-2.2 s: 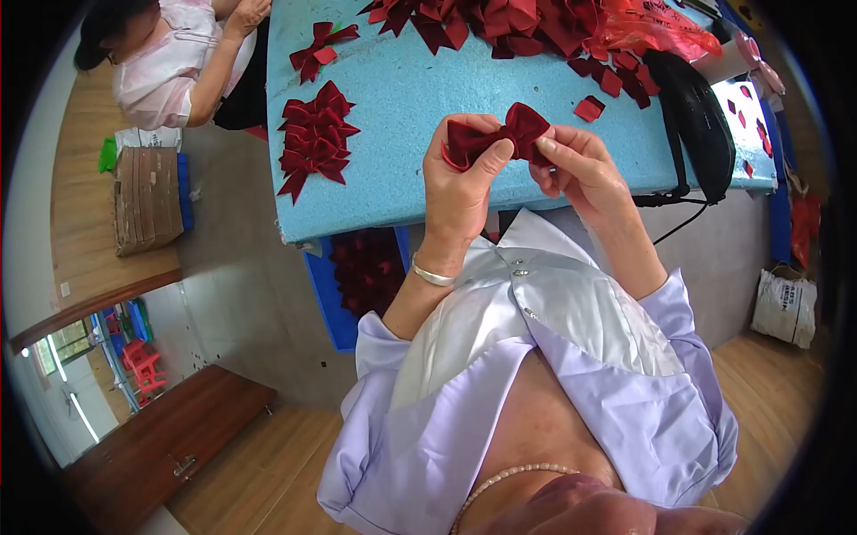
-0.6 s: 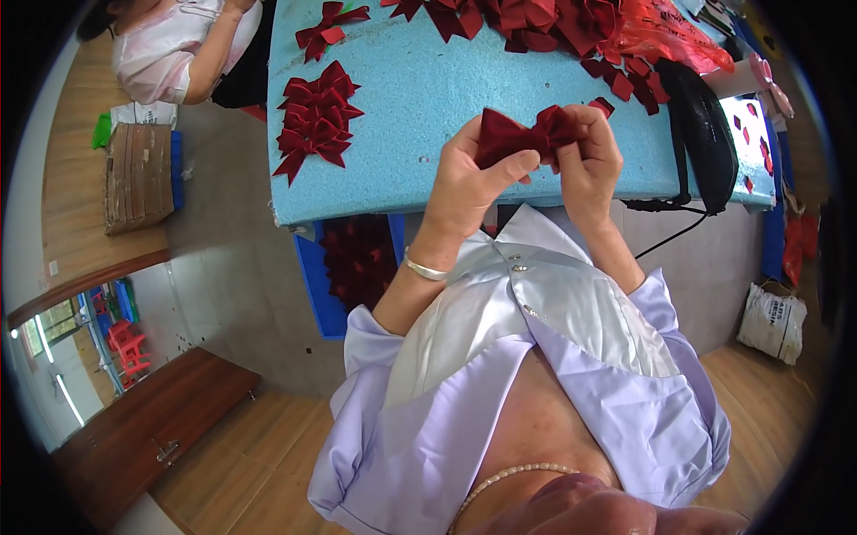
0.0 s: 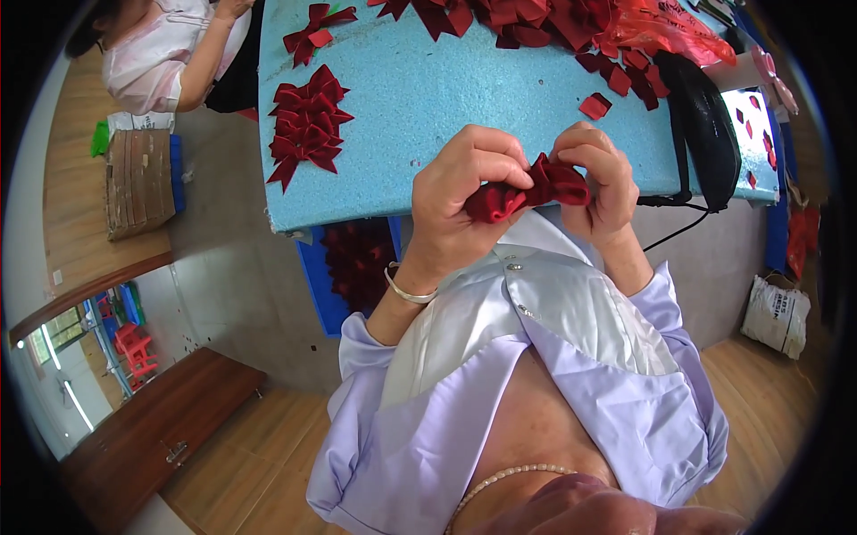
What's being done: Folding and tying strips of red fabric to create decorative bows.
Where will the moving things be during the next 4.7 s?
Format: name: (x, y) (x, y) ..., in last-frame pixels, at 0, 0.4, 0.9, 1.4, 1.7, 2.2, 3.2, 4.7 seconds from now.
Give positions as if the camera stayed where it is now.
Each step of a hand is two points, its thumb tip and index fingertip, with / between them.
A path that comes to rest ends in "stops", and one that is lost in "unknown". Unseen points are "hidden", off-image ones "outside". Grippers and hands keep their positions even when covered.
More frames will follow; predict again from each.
dark red velvet ribbon bow: (532, 191) (537, 193) (540, 184) (531, 160) (526, 150) (502, 127) (531, 151) (515, 154)
left hand: (535, 199)/(523, 179) (530, 203)/(529, 179) (546, 201)/(522, 171) (544, 181)/(526, 148) (533, 169)/(518, 144) (508, 138)/(489, 121) (539, 164)/(506, 129) (469, 149)/(476, 132)
right hand: (565, 168)/(568, 148) (560, 181)/(577, 156) (564, 172)/(573, 162) (572, 160)/(560, 138) (564, 141)/(550, 134) (543, 156)/(546, 164) (531, 134)/(531, 116) (504, 119)/(513, 123)

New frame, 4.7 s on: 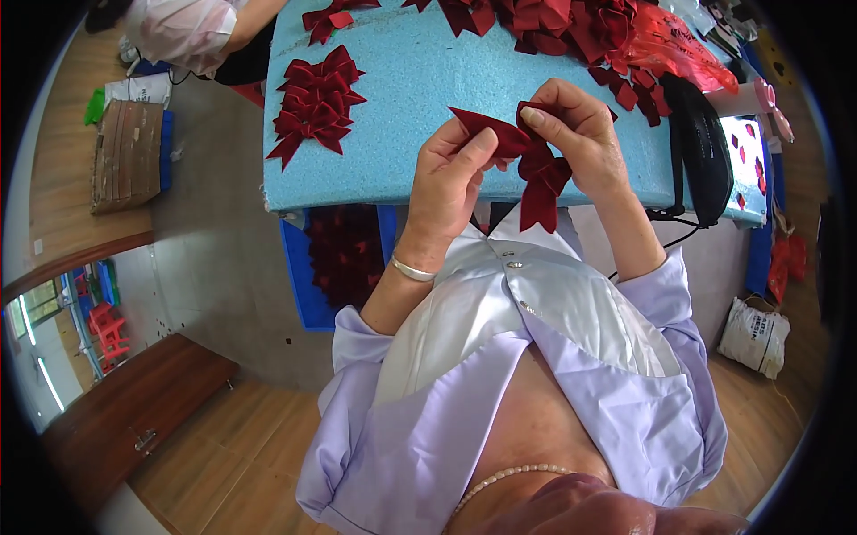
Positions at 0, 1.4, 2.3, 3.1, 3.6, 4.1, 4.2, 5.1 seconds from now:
dark red velvet ribbon bow: (534, 148) (505, 140) (541, 209) (504, 228) (497, 216) (512, 206) (513, 204) (520, 205)
left hand: (493, 137)/(499, 123) (513, 157)/(497, 126) (530, 201)/(537, 202) (497, 237)/(500, 224) (473, 231)/(489, 197) (510, 221)/(502, 186) (514, 220)/(503, 185) (511, 205)/(497, 186)
right hand: (527, 114)/(533, 120) (544, 150)/(543, 133) (567, 176)/(555, 158) (519, 229)/(506, 206) (512, 236)/(511, 222) (540, 212)/(535, 190) (544, 209)/(541, 186) (555, 196)/(550, 188)

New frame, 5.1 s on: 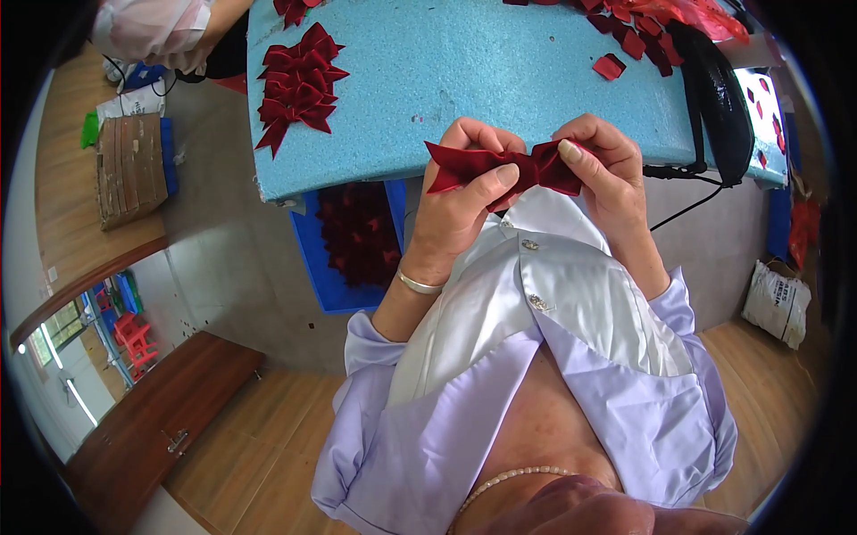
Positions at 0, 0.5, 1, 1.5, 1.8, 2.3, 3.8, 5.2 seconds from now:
dark red velvet ribbon bow: (524, 169) (528, 170) (532, 167) (523, 154) (526, 150) (528, 154) (536, 144) (535, 156)
left hand: (512, 169)/(495, 148) (511, 168)/(509, 150) (526, 196)/(524, 148) (502, 151)/(514, 152) (463, 137)/(494, 139) (492, 147)/(483, 143) (512, 152)/(504, 119) (542, 173)/(523, 166)
right hand: (564, 155)/(556, 147) (580, 151)/(558, 131) (565, 148)/(555, 145) (557, 173)/(541, 162) (560, 171)/(544, 159) (551, 166)/(537, 153) (552, 113)/(543, 108) (590, 167)/(552, 117)

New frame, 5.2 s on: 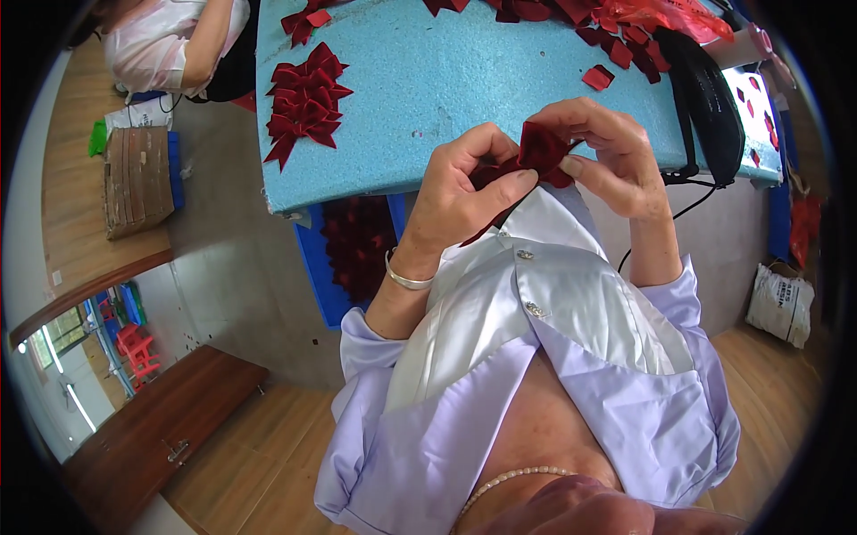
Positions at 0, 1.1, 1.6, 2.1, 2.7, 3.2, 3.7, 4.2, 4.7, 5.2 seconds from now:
dark red velvet ribbon bow: (526, 163) (539, 166) (542, 145) (543, 146) (556, 146) (555, 142) (554, 144) (550, 145) (535, 145) (533, 141)
left hand: (533, 179)/(515, 174) (554, 188)/(528, 177) (528, 158)/(508, 136) (514, 162)/(502, 126) (526, 161)/(521, 128) (527, 148)/(519, 125) (521, 137)/(523, 124) (527, 136)/(535, 126) (509, 119)/(532, 130) (514, 123)/(533, 127)
right hand: (578, 171)/(540, 126) (573, 156)/(547, 113) (581, 132)/(560, 109) (574, 118)/(556, 117) (568, 128)/(551, 126) (572, 123)/(555, 123) (578, 135)/(563, 125) (575, 133)/(562, 122) (556, 124)/(555, 131) (553, 124)/(548, 125)

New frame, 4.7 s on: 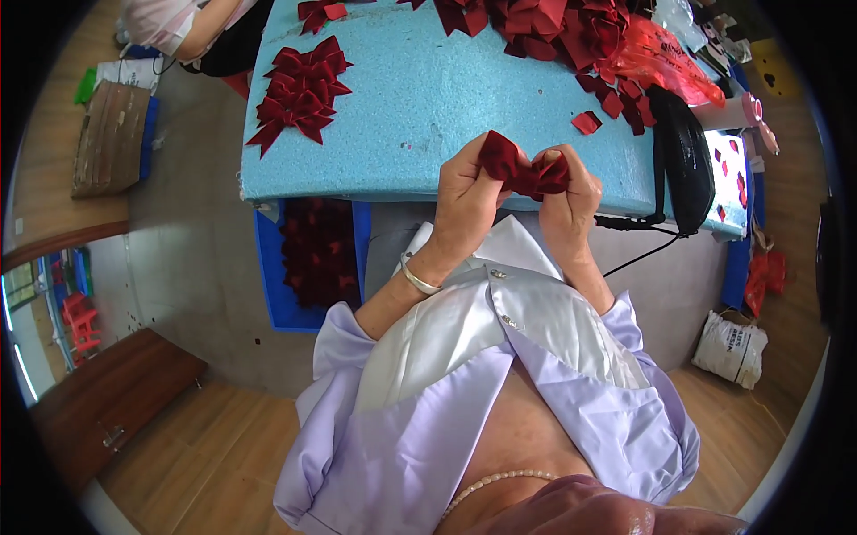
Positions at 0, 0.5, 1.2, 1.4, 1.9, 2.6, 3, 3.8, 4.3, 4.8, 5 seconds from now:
dark red velvet ribbon bow: (524, 177) (522, 172) (506, 143) (504, 139) (498, 143) (501, 141) (494, 140) (506, 139) (501, 141) (504, 143) (503, 135)
left hand: (506, 148)/(524, 162) (508, 153)/(525, 160) (491, 135)/(503, 131) (489, 117)/(503, 130) (480, 114)/(496, 137) (478, 108)/(490, 139) (471, 102)/(489, 134) (476, 101)/(490, 140) (475, 110)/(489, 136) (486, 127)/(500, 131) (486, 110)/(498, 124)
right hand: (545, 160)/(542, 166) (544, 160)/(538, 160) (521, 142)/(508, 138) (521, 137)/(505, 133) (512, 123)/(502, 140) (526, 144)/(508, 131) (513, 130)/(504, 139) (532, 121)/(527, 124) (522, 123)/(514, 123) (524, 137)/(510, 130) (520, 124)/(511, 121)

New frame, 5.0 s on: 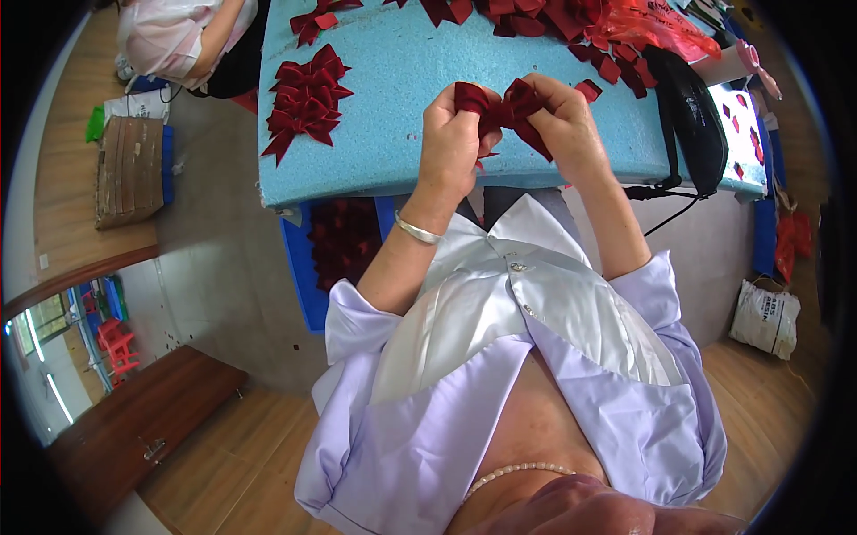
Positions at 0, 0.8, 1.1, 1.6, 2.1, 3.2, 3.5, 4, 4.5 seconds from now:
left hand: (480, 91)/(494, 102) (477, 87)/(496, 109) (479, 88)/(490, 109) (478, 89)/(489, 109) (475, 88)/(490, 114) (476, 98)/(467, 111) (480, 105)/(483, 110) (482, 114)/(487, 112) (476, 101)/(491, 107)
right hand: (516, 99)/(507, 98) (527, 114)/(513, 102) (520, 105)/(509, 107) (520, 105)/(509, 107) (536, 113)/(519, 107) (527, 119)/(516, 114) (530, 113)/(518, 109) (527, 118)/(507, 104) (528, 115)/(513, 104)

